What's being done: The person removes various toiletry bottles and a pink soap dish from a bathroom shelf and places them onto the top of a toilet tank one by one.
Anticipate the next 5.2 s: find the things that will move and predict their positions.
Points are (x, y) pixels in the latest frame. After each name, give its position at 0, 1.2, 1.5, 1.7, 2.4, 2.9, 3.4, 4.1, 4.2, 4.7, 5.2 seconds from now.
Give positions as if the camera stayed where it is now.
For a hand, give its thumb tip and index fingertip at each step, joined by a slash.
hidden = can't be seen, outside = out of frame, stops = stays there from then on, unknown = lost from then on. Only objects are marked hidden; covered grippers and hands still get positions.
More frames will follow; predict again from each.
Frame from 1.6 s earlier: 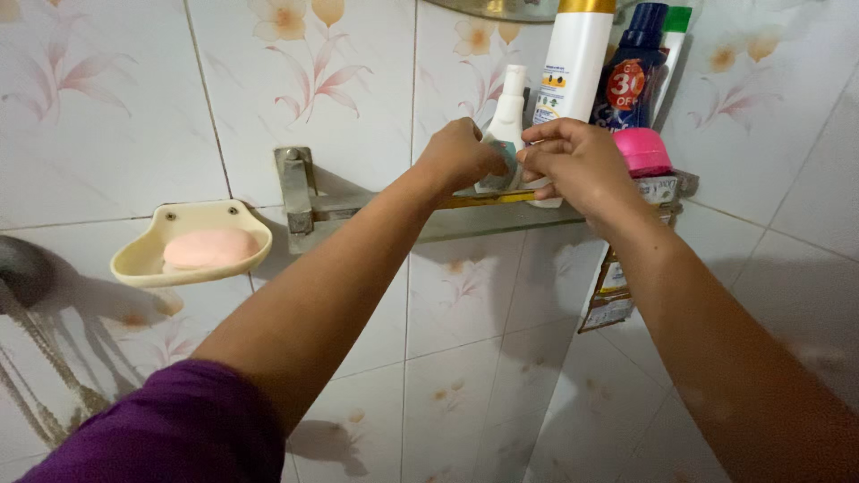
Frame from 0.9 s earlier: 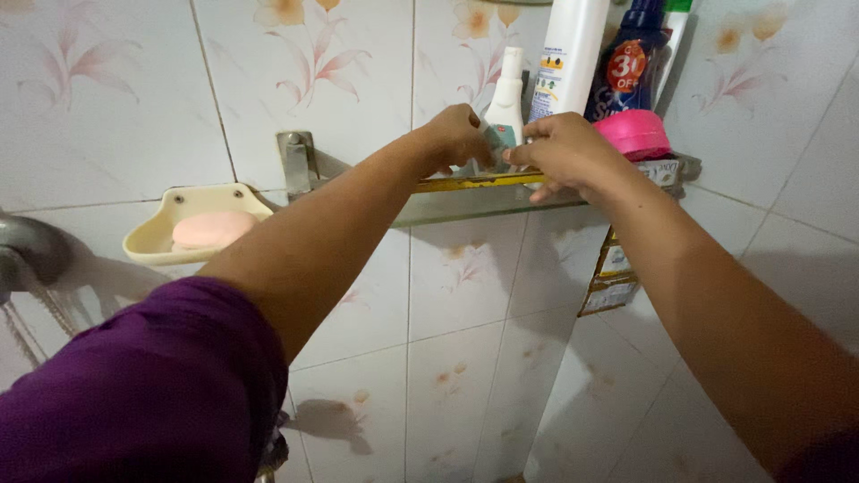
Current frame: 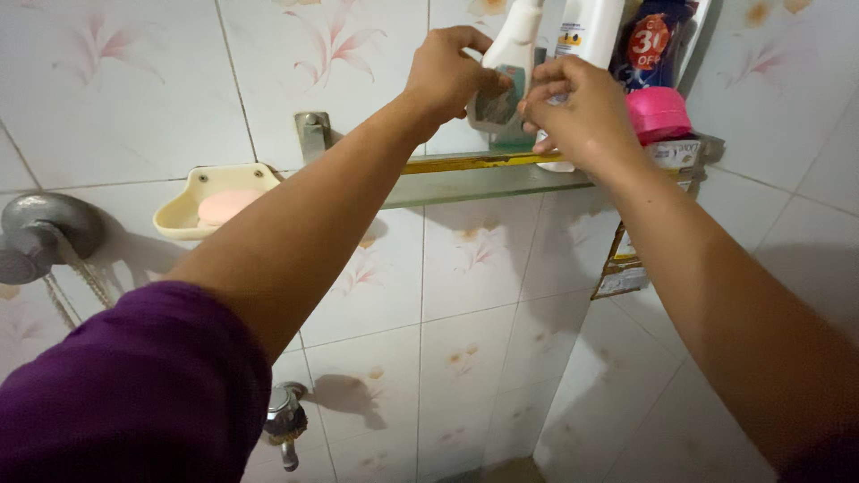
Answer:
small white bottle with grey-green label: (506, 67) (276, 199) (214, 231) (171, 259) outside outside outside outside outside hidden hidden
left hand: (505, 84)/(495, 60) (278, 225)/(267, 202) (208, 263)/(208, 237) (171, 292)/(170, 262) outside outside outside outside outside unknown
right hand: (529, 106)/(536, 77) (303, 213)/(315, 203) (251, 248)/(263, 236) (203, 279)/(216, 264) (12, 364)/(27, 345) outside outside outside outside outside unknown

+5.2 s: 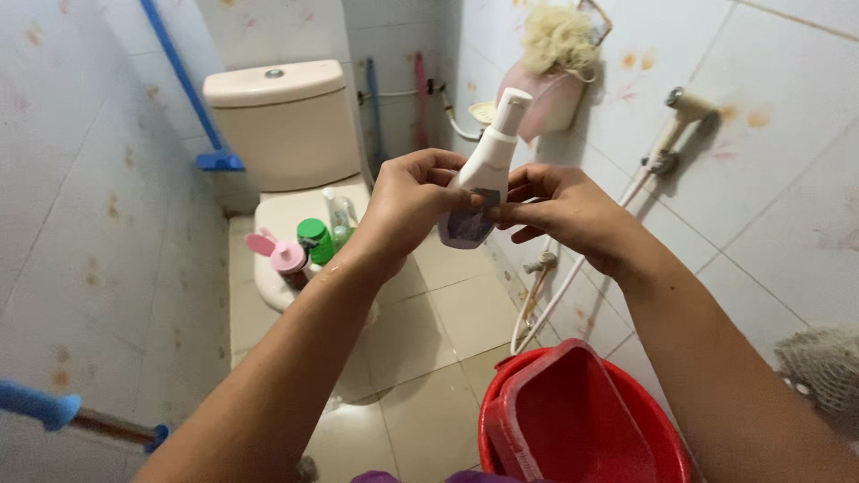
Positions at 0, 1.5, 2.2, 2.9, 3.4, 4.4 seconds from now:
small white bottle with grey-green label: (483, 177) (318, 143) (246, 146) (264, 169) (283, 184) (304, 224)
left hand: (476, 198)/(473, 172) (311, 154)/(307, 139) (234, 152)/(235, 142) (259, 173)/(258, 167) (281, 188)/(277, 184) (300, 222)/(297, 218)
right hand: (495, 208)/(492, 200) (334, 159)/(333, 158) (250, 155)/(254, 156) (270, 170)/(271, 172) (290, 185)/(288, 185) (307, 226)/(310, 223)

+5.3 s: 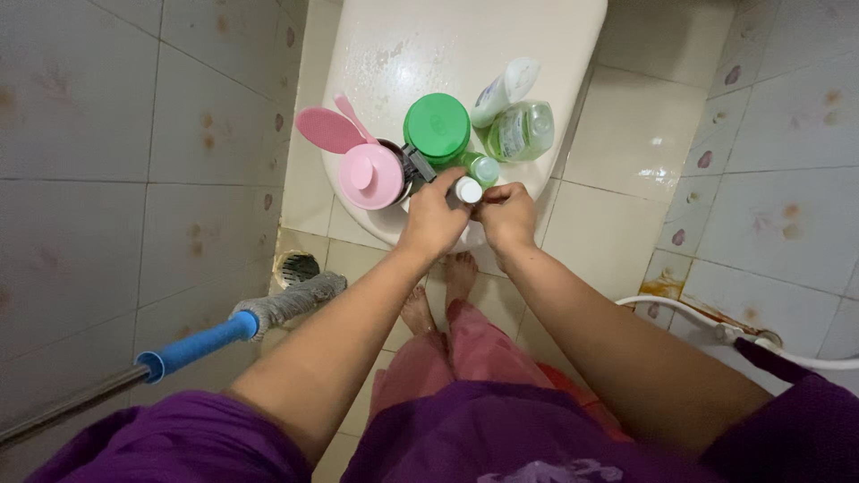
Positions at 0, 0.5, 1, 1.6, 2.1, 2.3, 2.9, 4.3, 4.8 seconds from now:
small white bottle with grey-green label: (462, 193) (495, 212) (495, 212) (495, 212) (495, 212) (495, 212) (495, 212) hidden hidden
left hand: (465, 202)/(463, 167) (452, 217)/(454, 192) (494, 348)/(485, 316) outside outside outside outside outside outside
right hand: (475, 201)/(490, 195) (483, 236)/(504, 213) (536, 345)/(544, 310) outside outside outside outside outside outside

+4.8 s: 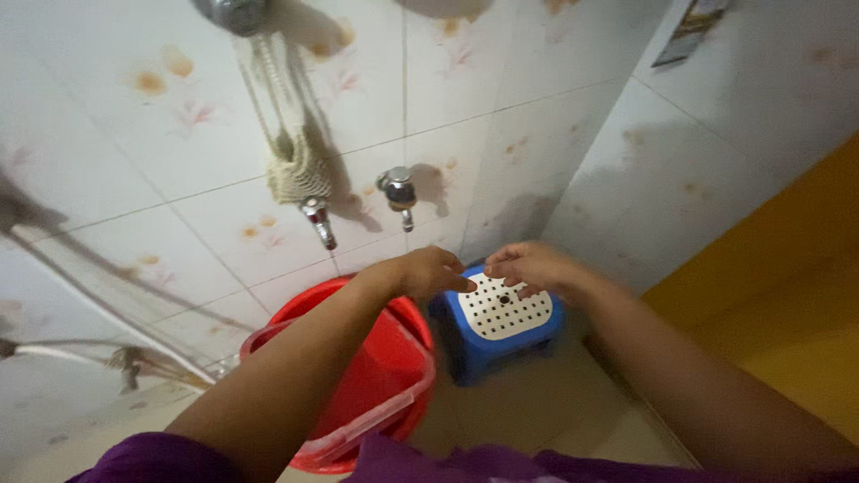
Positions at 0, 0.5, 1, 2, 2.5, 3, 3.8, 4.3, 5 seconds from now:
left hand: (468, 289)/(455, 275) (533, 246)/(519, 239) (556, 202)/(550, 196) (638, 103)/(609, 95) (659, 50)/(621, 43) outside outside outside outside
right hand: (488, 271)/(491, 270) (552, 244)/(551, 243) (574, 188)/(572, 193) (647, 85)/(629, 91) (658, 30)/(634, 39) outside outside outside outside

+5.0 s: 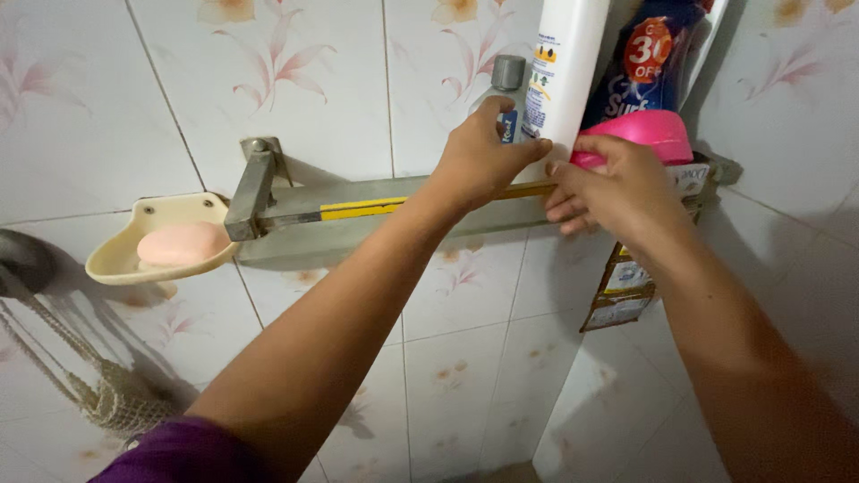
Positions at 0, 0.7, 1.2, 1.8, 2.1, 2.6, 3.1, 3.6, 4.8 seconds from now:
tall white shampoo bottle with gold cap: (564, 70) (561, 95) (547, 98) (535, 130) (532, 170) (458, 328) outside outside outside
left hand: (545, 147)/(506, 106) (547, 138)/(529, 121) (536, 113)/(518, 78) (533, 124)/(500, 82) (527, 158)/(488, 113) (463, 248)/(433, 204) (327, 339)/(325, 277) (67, 431)/(101, 358) outside
right hand: (551, 165)/(554, 157) (538, 163)/(532, 160) (537, 130)/(525, 132) (535, 142)/(531, 135) (529, 176)/(522, 165) (472, 264)/(475, 256) (339, 365)/(356, 326) outside/(122, 435) outside

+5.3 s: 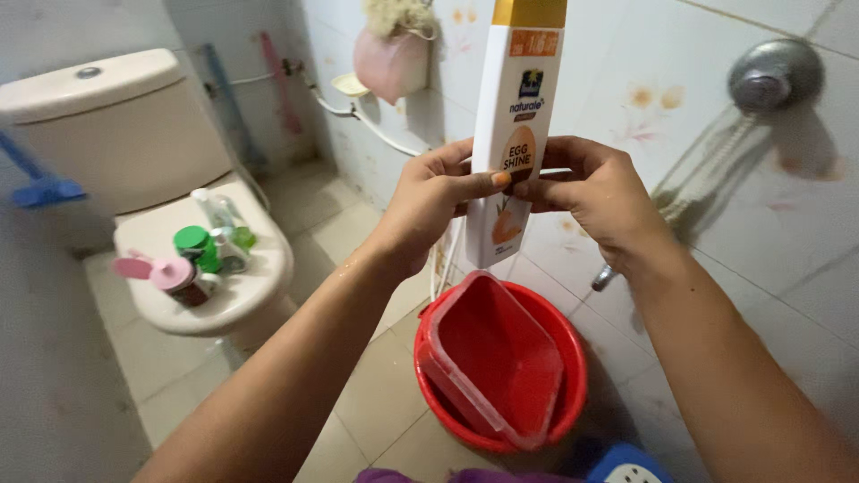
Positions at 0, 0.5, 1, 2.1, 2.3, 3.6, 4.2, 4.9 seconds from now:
tall white shampoo bottle with gold cap: (514, 127) (435, 127) (341, 148) (162, 152) (161, 149) (92, 127) (97, 145) (141, 171)
left hand: (500, 176)/(508, 148) (431, 182)/(431, 148) (347, 204)/(345, 168) (161, 196)/(168, 175) (154, 189)/(163, 168) (91, 148)/(91, 134) (93, 159)/(88, 147) (135, 181)/(137, 177)
right hand: (525, 185)/(521, 156) (459, 177)/(448, 152) (366, 181)/(358, 167) (184, 162)/(186, 159) (179, 159)/(180, 157) (102, 130)/(102, 128) (106, 146)/(105, 145) (146, 171)/(147, 171)

